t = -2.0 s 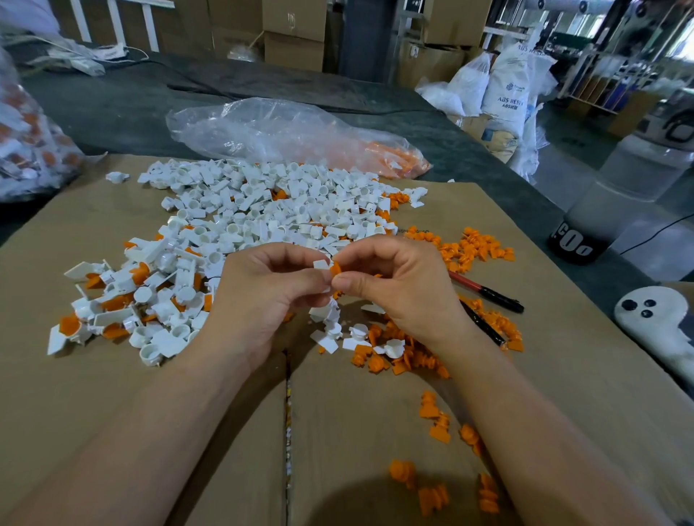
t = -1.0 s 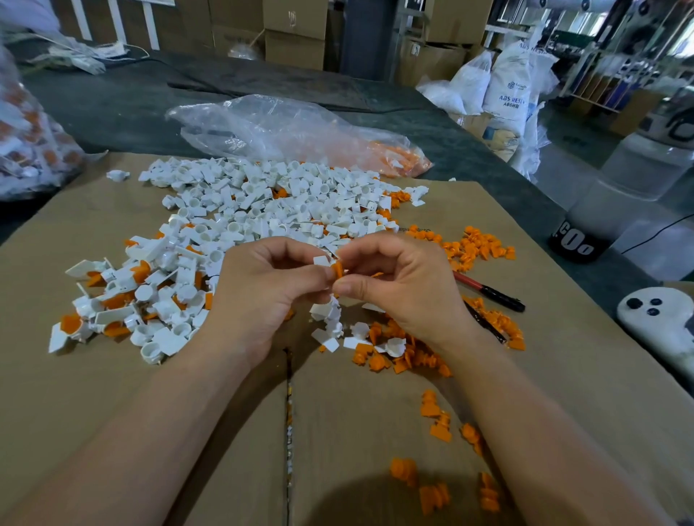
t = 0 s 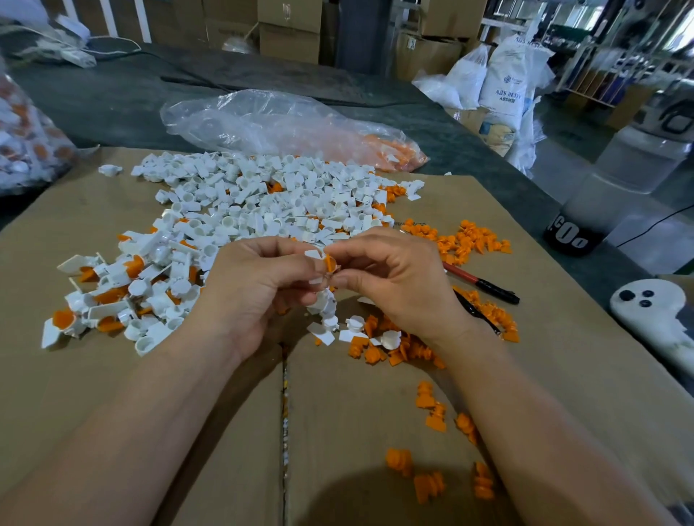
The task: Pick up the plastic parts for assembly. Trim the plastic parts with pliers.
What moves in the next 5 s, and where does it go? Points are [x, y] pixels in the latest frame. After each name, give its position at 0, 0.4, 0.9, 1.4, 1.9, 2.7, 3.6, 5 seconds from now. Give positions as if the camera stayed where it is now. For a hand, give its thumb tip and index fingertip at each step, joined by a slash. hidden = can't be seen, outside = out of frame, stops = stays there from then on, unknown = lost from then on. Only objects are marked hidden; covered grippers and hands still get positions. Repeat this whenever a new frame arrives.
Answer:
pliers with red and black handles: [458, 272] [458, 272] [458, 272] [458, 272] [458, 272] [458, 272] [458, 272] [442, 244]
white and orange plastic clip: [323, 260] [320, 259] [325, 264] [328, 263] [328, 264] [328, 268] [329, 264] [313, 247]
left hand: [328, 272]/[322, 263] [328, 270]/[320, 257] [328, 274]/[323, 265] [331, 273]/[323, 264] [334, 273]/[326, 266] [330, 280]/[325, 274] [333, 276]/[325, 266] [320, 252]/[307, 244]
right hand: [329, 274]/[322, 245] [332, 270]/[322, 247] [327, 273]/[320, 247] [330, 279]/[327, 235] [327, 277]/[324, 238] [330, 277]/[325, 252] [330, 273]/[322, 246] [441, 265]/[443, 250]

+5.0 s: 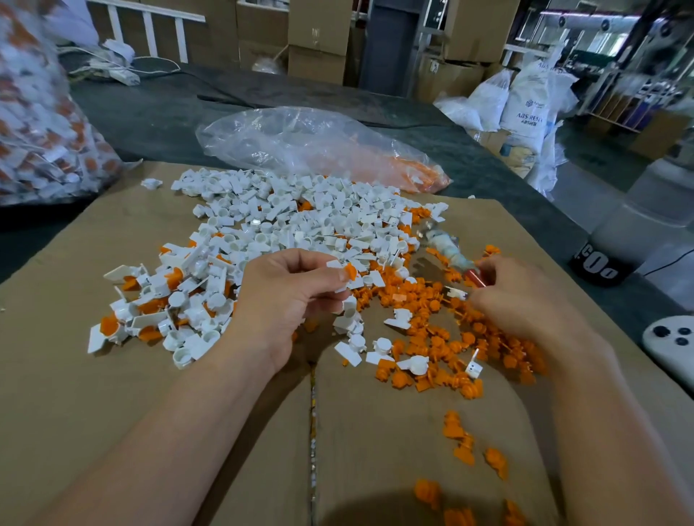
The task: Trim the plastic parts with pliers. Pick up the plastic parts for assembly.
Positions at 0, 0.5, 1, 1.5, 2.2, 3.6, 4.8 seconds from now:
pliers with red and black handles: [468, 271] [381, 277] [375, 284] [372, 287] [361, 289] [443, 272] [425, 268]
white and orange plastic clip: [344, 270] [310, 246] [309, 246] [307, 249] [299, 255] [161, 247] [150, 247]
left hand: [351, 275]/[339, 267] [314, 250]/[309, 246] [314, 252]/[310, 245] [312, 255]/[312, 250] [306, 262]/[305, 255] [193, 244]/[209, 237] [326, 286]/[329, 258]
right hand: [467, 292]/[468, 277] [387, 297]/[381, 254] [381, 307]/[374, 284] [379, 314]/[361, 279] [364, 311]/[363, 307] [422, 291]/[455, 262] [412, 261]/[424, 242]

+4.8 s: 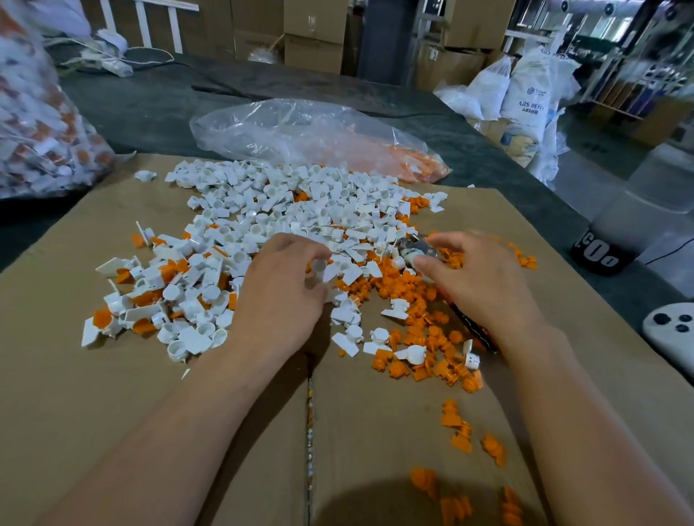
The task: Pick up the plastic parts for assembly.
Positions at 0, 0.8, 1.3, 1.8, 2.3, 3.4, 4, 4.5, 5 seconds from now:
pliers with red and black handles: [423, 256] [473, 287] stops
white plastic part: hidden [318, 262] [332, 265] [346, 269] [349, 275] [343, 264] [341, 265] [340, 262] [346, 267]
orange plastic part: hidden hidden [371, 259] [359, 263] [359, 270] [356, 271] [356, 275] [352, 272] [360, 278]
left hand: [323, 276]/[327, 247] [328, 260]/[338, 236] [333, 267]/[339, 247] [355, 283]/[359, 243] [354, 287]/[357, 253] [351, 268]/[358, 252] [351, 280]/[346, 276] [352, 274]/[339, 271] [357, 282]/[345, 279]
right hand: [410, 250]/[422, 231] [351, 298]/[346, 290] [371, 258]/[371, 257] [360, 261]/[364, 261] [355, 273]/[359, 279] [346, 282]/[355, 280] [349, 290]/[347, 240] [346, 291]/[341, 257] [349, 289]/[348, 260]

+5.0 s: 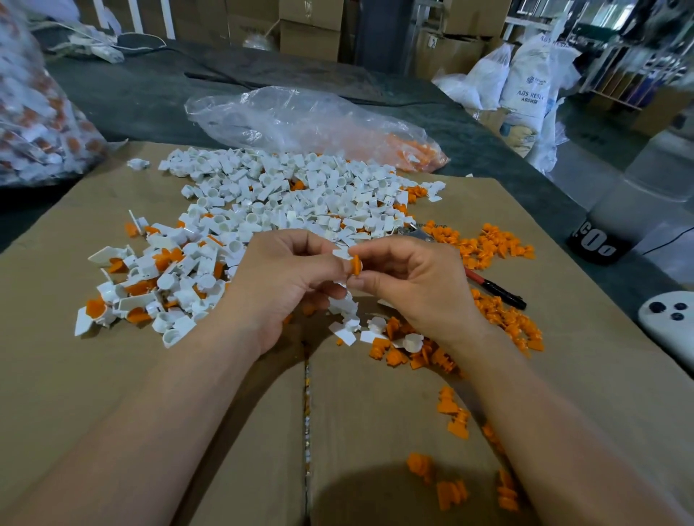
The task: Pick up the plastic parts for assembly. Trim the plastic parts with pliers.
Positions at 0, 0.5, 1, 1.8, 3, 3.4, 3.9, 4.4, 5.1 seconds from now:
pliers with red and black handles: [473, 277] [473, 277] [473, 277] [473, 277] [473, 277] [440, 266] [440, 259] [430, 226] [374, 254]
white plastic part: [343, 255] [344, 251] [342, 259] [338, 255] [332, 244] [328, 242] [326, 240] [309, 231] [303, 223]
orange plastic part: [357, 266] [358, 262] [357, 269] [352, 264] [346, 251] [344, 249] [340, 245] [324, 231] [317, 220]
left hand: [354, 270]/[342, 267] [358, 269]/[347, 262] [352, 279]/[353, 267] [347, 272]/[347, 270] [343, 257]/[340, 255] [342, 255]/[337, 250] [339, 252]/[334, 246] [325, 237]/[321, 234] [319, 226]/[317, 224]
right hand: [345, 277]/[344, 248] [348, 276]/[349, 247] [351, 276]/[348, 233] [356, 258]/[339, 239] [412, 222]/[411, 225] [417, 281]/[454, 262] [430, 278]/[456, 280] [431, 253]/[426, 243] [380, 285]/[378, 262]

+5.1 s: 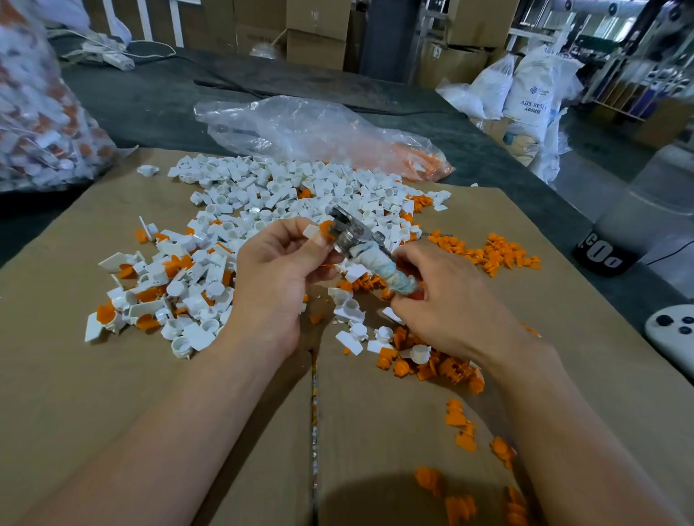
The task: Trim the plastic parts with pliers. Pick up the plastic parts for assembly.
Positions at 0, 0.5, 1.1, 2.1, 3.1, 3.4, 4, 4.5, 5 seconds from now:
pliers with red and black handles: [384, 266] [381, 270] [372, 275] [440, 261] [431, 275] [427, 277] [491, 297] stops
white plastic part: [312, 232] [309, 234] [303, 238] [157, 229] hidden hidden hidden hidden hidden
orange plastic part: [326, 230] [324, 233] [315, 237] [164, 220] hidden hidden hidden hidden hidden
white plastic part: hidden hidden hidden hidden hidden hidden [319, 248] [330, 259] [330, 257]
left hand: [328, 235]/[326, 234] [324, 236]/[325, 235] [319, 242]/[319, 241] [165, 218]/[198, 228] [281, 250]/[286, 253] [267, 269]/[284, 260] [324, 248]/[328, 239] [333, 262]/[330, 252] [337, 267]/[337, 242]
right hand: [387, 295]/[385, 272] [383, 298]/[383, 291] [372, 295]/[388, 298] [413, 272]/[447, 246] [401, 289]/[436, 259] [396, 285]/[432, 257] [365, 280]/[357, 265] [365, 274]/[357, 267] [372, 273]/[362, 269]

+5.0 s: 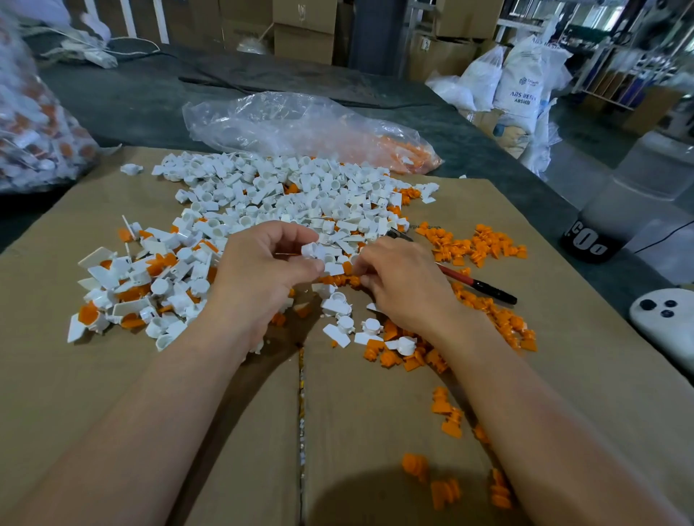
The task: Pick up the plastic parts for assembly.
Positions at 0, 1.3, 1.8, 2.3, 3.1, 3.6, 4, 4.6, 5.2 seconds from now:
white plastic part: [316, 252] [344, 267] [347, 280] [348, 282] [337, 263] [335, 268] [335, 264] [335, 258] [333, 258]
left hand: [323, 261]/[321, 236] [341, 271]/[350, 263] [345, 280]/[354, 277] [346, 277]/[360, 277] [337, 262]/[347, 268] [345, 279]/[337, 270] [344, 285]/[339, 278] [343, 277]/[337, 274] [343, 281]/[335, 282]
right hand: [360, 267]/[350, 262] [353, 261]/[360, 270] [349, 273]/[359, 281] [352, 272]/[365, 284] [348, 269]/[332, 232] [336, 283]/[330, 260] [338, 289]/[331, 253] [345, 284]/[336, 257] [348, 281]/[337, 250]

